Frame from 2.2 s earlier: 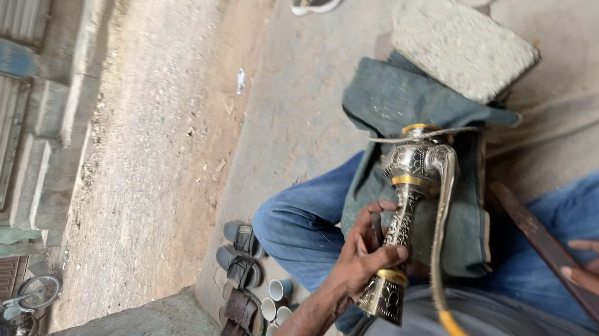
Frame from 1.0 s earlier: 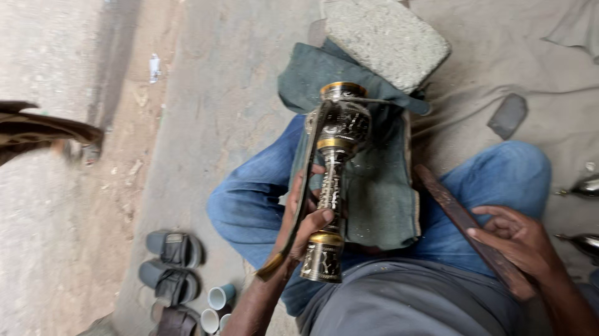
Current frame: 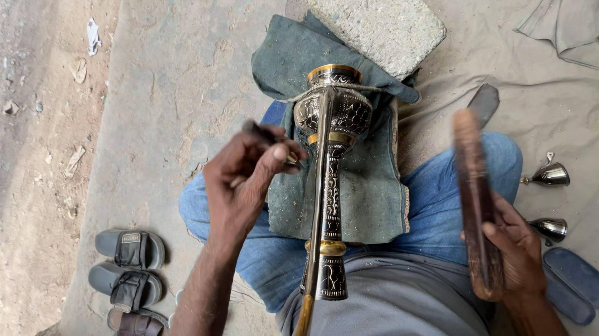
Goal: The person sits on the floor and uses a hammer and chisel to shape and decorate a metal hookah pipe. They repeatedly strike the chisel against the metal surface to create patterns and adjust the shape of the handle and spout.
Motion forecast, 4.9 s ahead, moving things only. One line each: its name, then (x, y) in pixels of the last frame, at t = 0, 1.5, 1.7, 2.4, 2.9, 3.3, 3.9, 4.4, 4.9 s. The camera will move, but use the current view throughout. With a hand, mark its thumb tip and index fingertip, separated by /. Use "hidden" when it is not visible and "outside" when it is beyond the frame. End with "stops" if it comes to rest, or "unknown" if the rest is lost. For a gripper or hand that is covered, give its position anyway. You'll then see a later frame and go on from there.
wooden mallet stick: (476, 205) (456, 174) (453, 166) (450, 143) (446, 118) (445, 158) (462, 123) (460, 126) (446, 145)
small steel chisel: (271, 143) hidden (318, 159) (312, 140) (312, 141) (320, 138) (330, 133) (335, 128) (338, 132)
left hand: (284, 152)/(286, 140) (287, 184)/(296, 161) (314, 163)/(320, 138) (325, 154)/(316, 130) (323, 155)/(312, 135) (325, 158)/(322, 136) (327, 160)/(328, 138) (330, 158)/(326, 134) (332, 158)/(330, 132)
right hand: (477, 224)/(477, 193) (442, 228)/(449, 202) (438, 227)/(444, 195) (488, 171)/(483, 126) (489, 168)/(487, 125) (485, 177)/(484, 134) (514, 153)/(492, 136) (491, 176)/(487, 138) (476, 183)/(479, 170)

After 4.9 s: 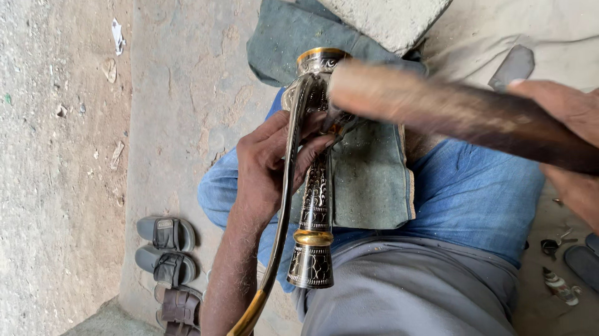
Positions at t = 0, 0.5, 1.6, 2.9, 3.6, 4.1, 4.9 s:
wooden mallet stick: (473, 117) (488, 103) (474, 138) (476, 86) (482, 142) (512, 122) (429, 148)
small steel chisel: (332, 116) (329, 110) (339, 127) (331, 103) (317, 143) (315, 128) (317, 132)
left hand: (327, 144)/(323, 117) (328, 146)/(321, 120) (328, 150)/(329, 123) (328, 136)/(320, 118) (313, 158)/(311, 136) (321, 151)/(311, 126) (322, 149)/(315, 121)
right hand: (508, 158)/(512, 143) (498, 163)/(520, 126) (494, 176)/(517, 152) (520, 132)/(509, 100) (464, 174)/(469, 142) (468, 194)/(494, 147) (469, 194)/(480, 164)

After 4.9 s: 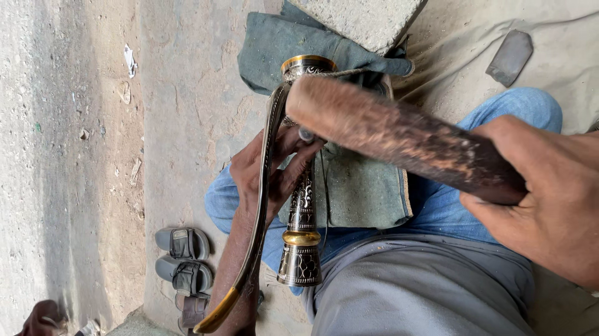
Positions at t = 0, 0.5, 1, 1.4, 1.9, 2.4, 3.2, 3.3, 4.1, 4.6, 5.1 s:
wooden mallet stick: (421, 142) (444, 116) (423, 143) (450, 125) (500, 98) (430, 135) (433, 133) (463, 98) (483, 123) (497, 174) (491, 157)
small steel chisel: (306, 134) (312, 129) (316, 130) (319, 131) (320, 126) (321, 129) (323, 127) (326, 121) (310, 170) (164, 168) (364, 149)
left hand: (313, 151)/(303, 124) (313, 153)/(313, 133) (315, 149)/(309, 123) (318, 150)/(311, 123) (316, 149)/(310, 120) (315, 147)/(312, 118) (316, 149)/(313, 118) (316, 150)/(315, 120) (307, 166)/(309, 152) (185, 160)/(175, 156) (351, 130)/(371, 134)
right hand: (467, 186)/(474, 154) (468, 184)/(479, 147) (461, 185)/(473, 147) (470, 186)/(474, 150) (475, 176)/(479, 148) (482, 174)/(494, 152) (481, 168)/(490, 147) (472, 159)/(486, 146) (468, 177)/(489, 157) (469, 183)/(476, 168) (462, 209)/(472, 171)

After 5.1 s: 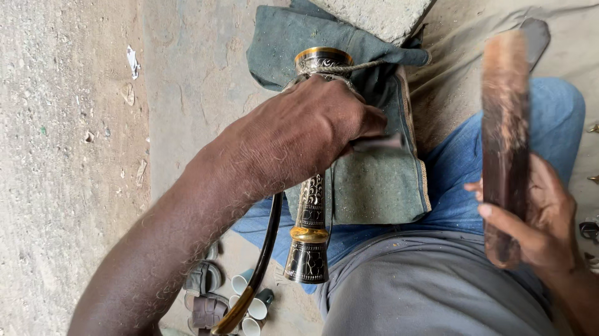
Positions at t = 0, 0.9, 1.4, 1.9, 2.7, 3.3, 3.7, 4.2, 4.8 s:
wooden mallet stick: (505, 149) (461, 172) (459, 178) (508, 174) (455, 172) (448, 175) (461, 174) (442, 176) (529, 181)
left hand: (361, 123)/(381, 126) (346, 116)/(364, 122) (346, 129)/(354, 125) (352, 123)/(364, 124) (350, 122)/(361, 125) (350, 132)/(354, 130) (352, 124)/(358, 126) (348, 125)/(346, 124) (354, 121)/(368, 123)
right hand: (476, 204)/(486, 164) (439, 215)/(468, 199) (444, 220)/(468, 199) (448, 212)/(471, 195) (441, 216)/(464, 199) (442, 218)/(463, 197) (446, 210)/(469, 198) (440, 214)/(466, 202) (448, 208)/(475, 197)

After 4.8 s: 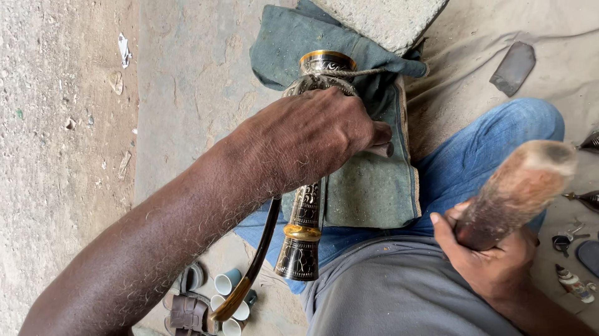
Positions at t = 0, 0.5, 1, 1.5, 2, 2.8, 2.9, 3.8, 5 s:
wooden mallet stick: (510, 196) (433, 187) (516, 174) (438, 177) (521, 193) (456, 189) (446, 191) (531, 127) (496, 164)
small steel chisel: (379, 149) (377, 151) (382, 147) (383, 146) (381, 146) (261, 126) (199, 118) (330, 125) hidden
left hand: (352, 127)/(365, 130) (350, 129)/(364, 129) (360, 119)/(385, 128) (367, 125)/(354, 139) (363, 120)/(379, 131) (293, 135)/(288, 125) (238, 118)/(227, 108) (327, 152)/(327, 128) (280, 152)/(279, 126)
right hand: (434, 217)/(460, 208) (428, 223)/(449, 210) (444, 207)/(457, 204) (429, 215)/(450, 206) (436, 204)/(452, 199) (436, 204)/(459, 164) (431, 210)/(451, 167) (475, 199)/(494, 161) (478, 193)/(500, 138)

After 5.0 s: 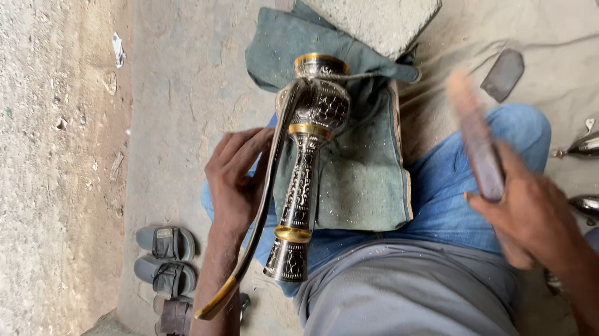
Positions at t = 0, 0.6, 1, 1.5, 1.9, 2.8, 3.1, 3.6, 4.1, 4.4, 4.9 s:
engraved metal ewer with long spout: (306, 149) (313, 141) (391, 132) (406, 149) (416, 181) (339, 225) (335, 231) (328, 229) (334, 210) (336, 218) (327, 216)
small steel chisel: hidden (271, 181) (343, 174) (322, 132) (303, 104) (322, 103) (312, 120) (315, 160) (308, 159) (323, 166) (299, 156)
thin rope loop: (341, 77) (341, 77) (341, 77) (345, 103) (341, 88) (342, 79) (346, 98) (359, 140) (346, 125) (358, 143) (344, 144)
left hand: (272, 153)/(272, 127) (286, 190)/(291, 180) (350, 184)/(351, 176) (320, 135)/(318, 118) (316, 108)/(312, 99) (329, 94)/(331, 78) (327, 110)/(327, 101) (342, 151)/(341, 141) (326, 143)/(322, 122) (341, 158)/(342, 136) (299, 140)/(299, 129)
right hand: (468, 197)/(490, 143) (376, 205)/(364, 179) (403, 217)/(401, 167) (443, 233)/(426, 166) (505, 248)/(459, 178) (363, 162)/(343, 159) (502, 191)/(512, 177) (401, 233)/(390, 239) (402, 188)/(396, 196) (401, 221)/(396, 211) (398, 238)/(389, 215)

